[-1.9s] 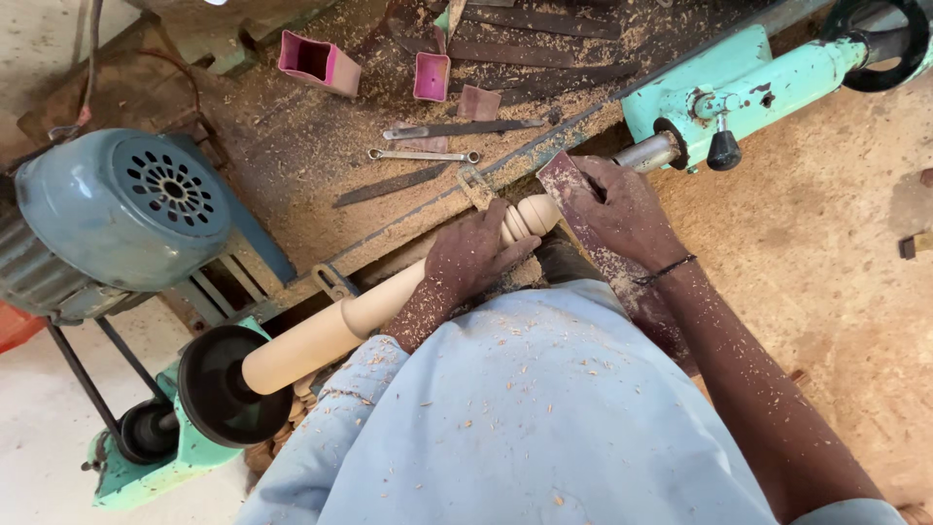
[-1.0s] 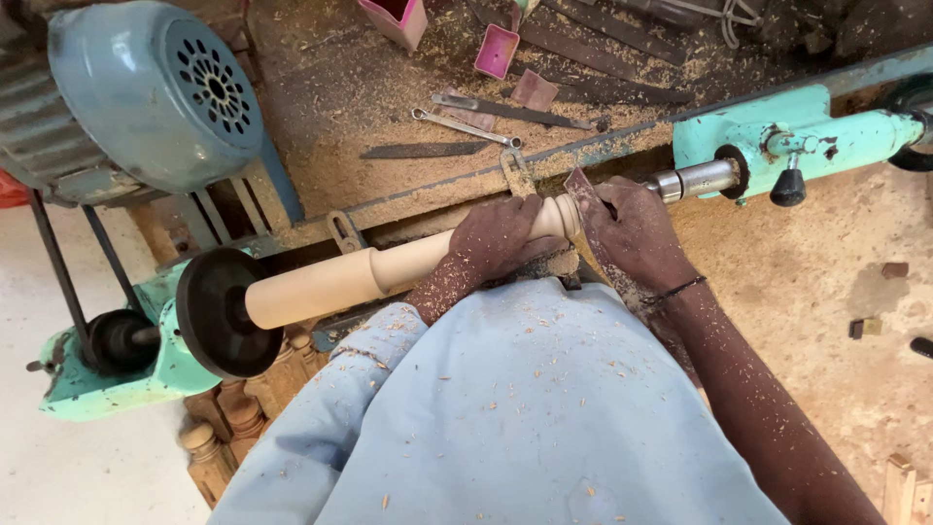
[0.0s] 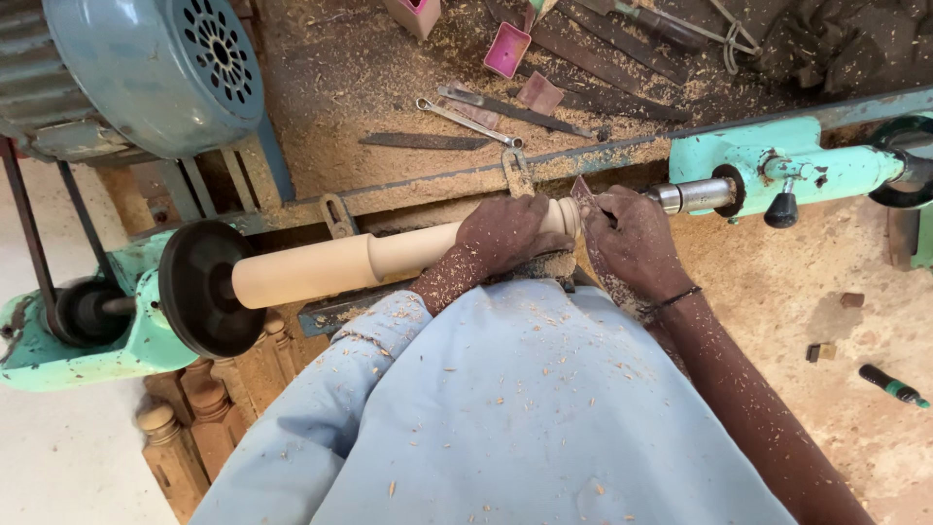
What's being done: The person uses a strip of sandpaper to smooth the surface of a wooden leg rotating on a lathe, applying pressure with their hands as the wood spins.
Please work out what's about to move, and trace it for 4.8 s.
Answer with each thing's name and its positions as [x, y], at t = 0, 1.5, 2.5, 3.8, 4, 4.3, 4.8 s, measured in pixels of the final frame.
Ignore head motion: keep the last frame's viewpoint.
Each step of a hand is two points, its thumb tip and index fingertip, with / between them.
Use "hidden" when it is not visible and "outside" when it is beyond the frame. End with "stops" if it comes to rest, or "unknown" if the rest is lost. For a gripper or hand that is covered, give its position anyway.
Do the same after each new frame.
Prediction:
long reddish sandpaper strip: [609, 280] [621, 270] [654, 271] [592, 213] [592, 209] [596, 206] [620, 200]
right hand: [589, 212]/[595, 222] [576, 189]/[584, 198] [655, 189]/[629, 169] [585, 222]/[586, 201] [586, 223]/[587, 202] [586, 223]/[586, 200] [606, 210]/[612, 184]

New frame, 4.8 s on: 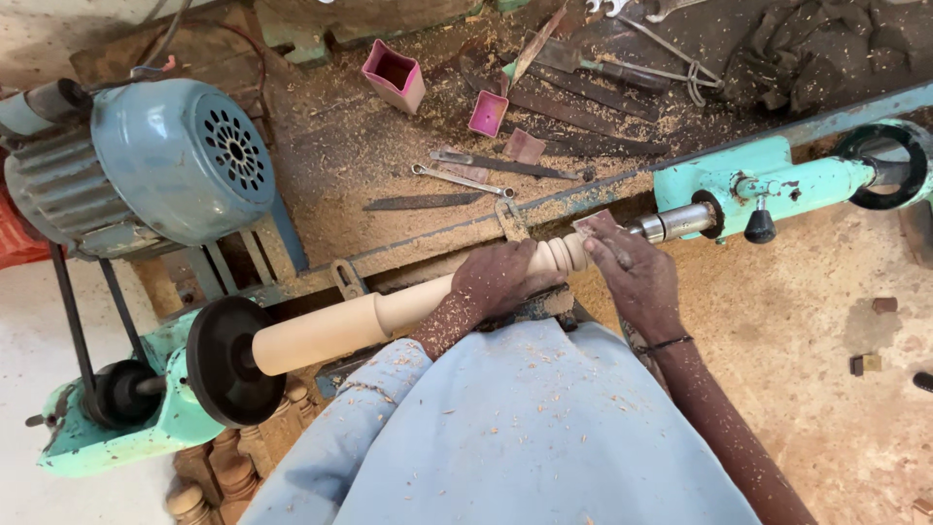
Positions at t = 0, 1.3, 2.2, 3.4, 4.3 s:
long reddish sandpaper strip: [601, 236] [597, 244] [575, 257] [659, 340] [634, 368]
left hand: [562, 281]/[527, 258] [542, 301]/[505, 272] [539, 294]/[503, 260] [519, 284]/[479, 253] [524, 280]/[485, 250]
right hand: [588, 246]/[591, 223] [578, 264]/[585, 220] [560, 277]/[569, 237] [622, 252]/[645, 210] [575, 265]/[588, 219]

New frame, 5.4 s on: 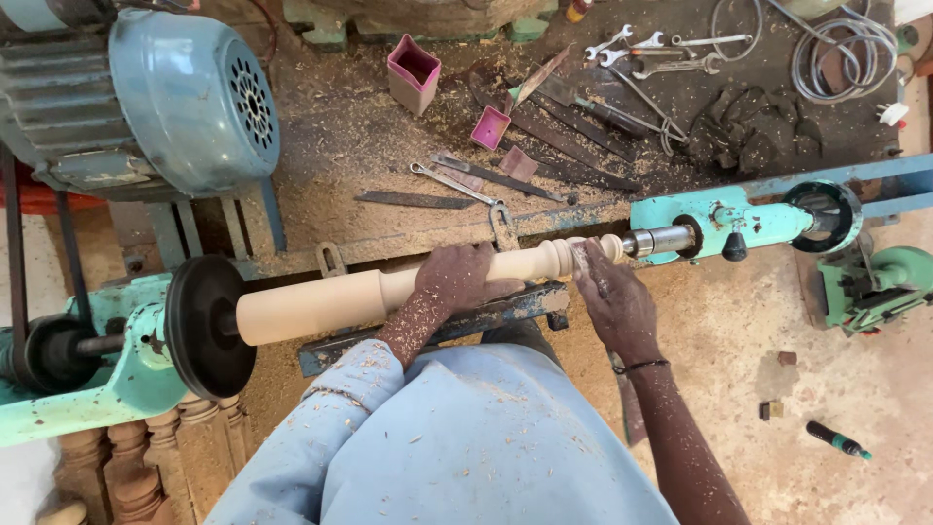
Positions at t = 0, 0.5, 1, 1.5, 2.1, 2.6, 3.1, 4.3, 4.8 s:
long reddish sandpaper strip: [620, 370] [620, 372] [642, 340] [642, 342] [607, 271] [625, 312] [641, 343] [607, 249] [607, 241]
left hand: [519, 286]/[480, 261] [523, 287]/[483, 258] [522, 286]/[483, 258] [599, 234]/[603, 240] [611, 252]/[614, 247] [608, 241]/[612, 237] [523, 220]/[514, 228] [537, 254]/[509, 265] [537, 255]/[509, 266]
right hand: [578, 276]/[590, 243] [573, 274]/[580, 241] [637, 255]/[641, 228] [611, 257]/[589, 237] [602, 280]/[601, 267] [607, 275]/[602, 264] [602, 266]/[604, 256] [606, 265]/[618, 269] [610, 262]/[618, 263]

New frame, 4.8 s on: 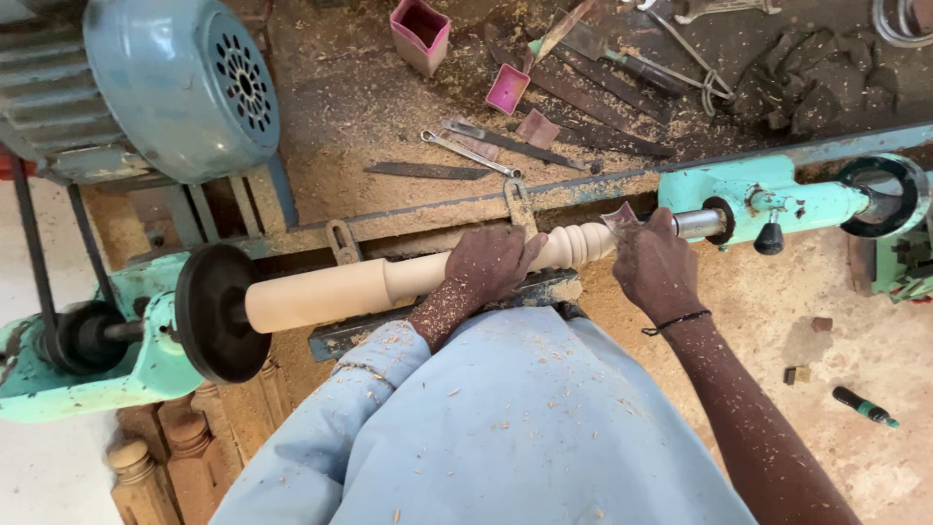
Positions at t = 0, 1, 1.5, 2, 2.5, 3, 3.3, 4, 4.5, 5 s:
long reddish sandpaper strip: [622, 225] [634, 232] [619, 231] [619, 228] [622, 226] [705, 326] [631, 230] [616, 231] [615, 225] [636, 326]
left hand: [541, 245]/[514, 253] [543, 245]/[524, 244] [544, 246]/[522, 243] [541, 248]/[523, 241] [540, 248]/[519, 246] [533, 251]/[527, 245] [538, 251]/[528, 247] [538, 248]/[521, 245] [540, 247]/[523, 244] [567, 230]/[560, 210]
right hand: [624, 249]/[633, 248] [622, 252]/[628, 238] [617, 253]/[622, 246] [619, 248]/[624, 243] [624, 248]/[623, 238] [671, 220]/[661, 219] [625, 248]/[625, 237] [614, 254]/[615, 244] [610, 245]/[612, 220] [625, 265]/[622, 238]

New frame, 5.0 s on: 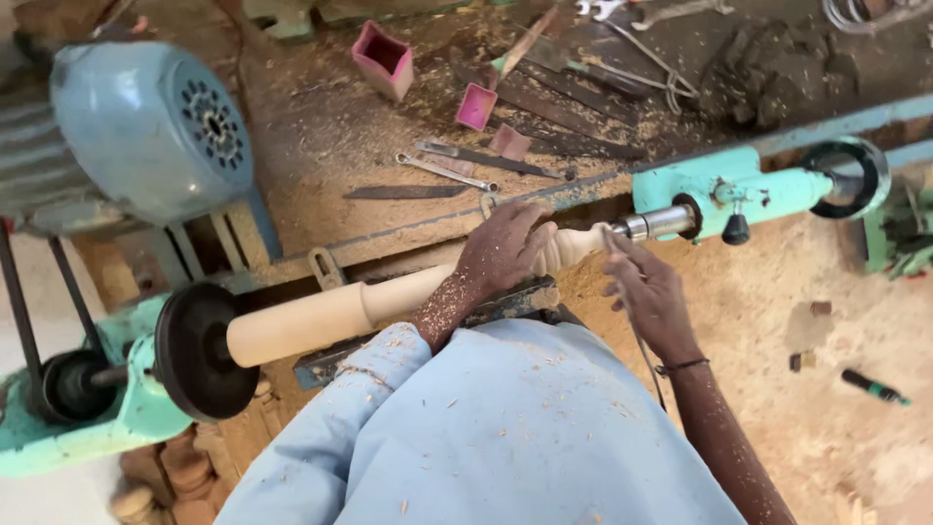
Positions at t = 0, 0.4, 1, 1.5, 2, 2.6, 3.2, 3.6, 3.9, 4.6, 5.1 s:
long reddish sandpaper strip: [633, 318] [592, 288] [561, 279] [557, 277] [557, 279] [557, 276] stops
left hand: [553, 229]/[546, 210] [577, 266]/[575, 252] [546, 273]/[566, 242] [548, 269]/[565, 240] [548, 268]/[560, 241] [550, 266]/[560, 239] [552, 266]/[559, 240] [547, 269]/[561, 236] [545, 269]/[563, 233] [557, 263]/[559, 235] [553, 263]/[560, 234]
right hand: [615, 259]/[611, 232] [576, 314]/[582, 248] [562, 309]/[569, 252] [563, 307]/[565, 252] [564, 304]/[565, 249] [562, 301]/[563, 250] [565, 301]/[561, 251] [560, 299]/[563, 248] [559, 296]/[567, 247] [567, 295]/[562, 247] [568, 291]/[565, 245]

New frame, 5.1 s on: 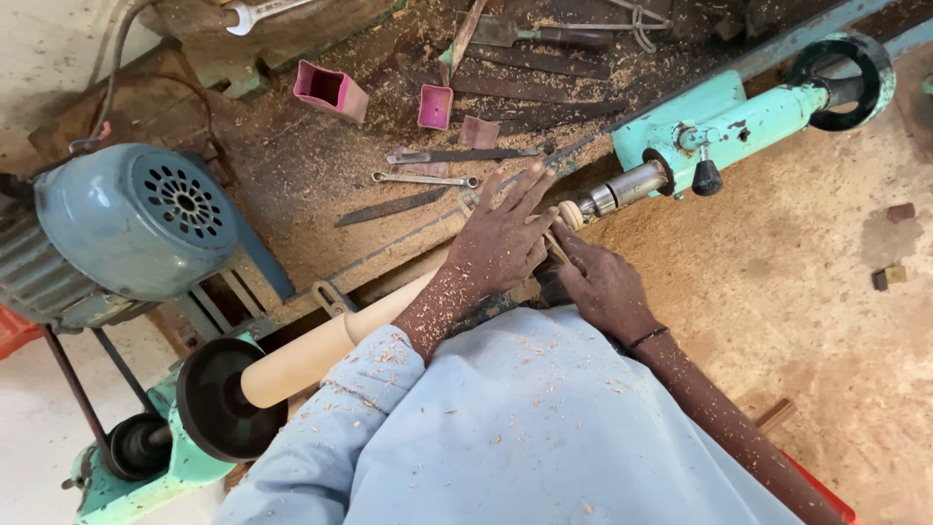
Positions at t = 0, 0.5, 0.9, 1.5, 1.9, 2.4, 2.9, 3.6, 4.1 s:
long reddish sandpaper strip: [555, 248] [554, 246] [553, 247] [558, 246] [553, 246] [555, 246] [559, 239] [558, 241] [564, 222]
left hand: [544, 243]/[548, 212] [539, 246]/[553, 206] [545, 243]/[550, 210] [548, 238]/[537, 220] [544, 244]/[547, 211] [542, 244]/[551, 205] [552, 235]/[536, 220] [544, 233]/[541, 202] [491, 237]/[480, 233]

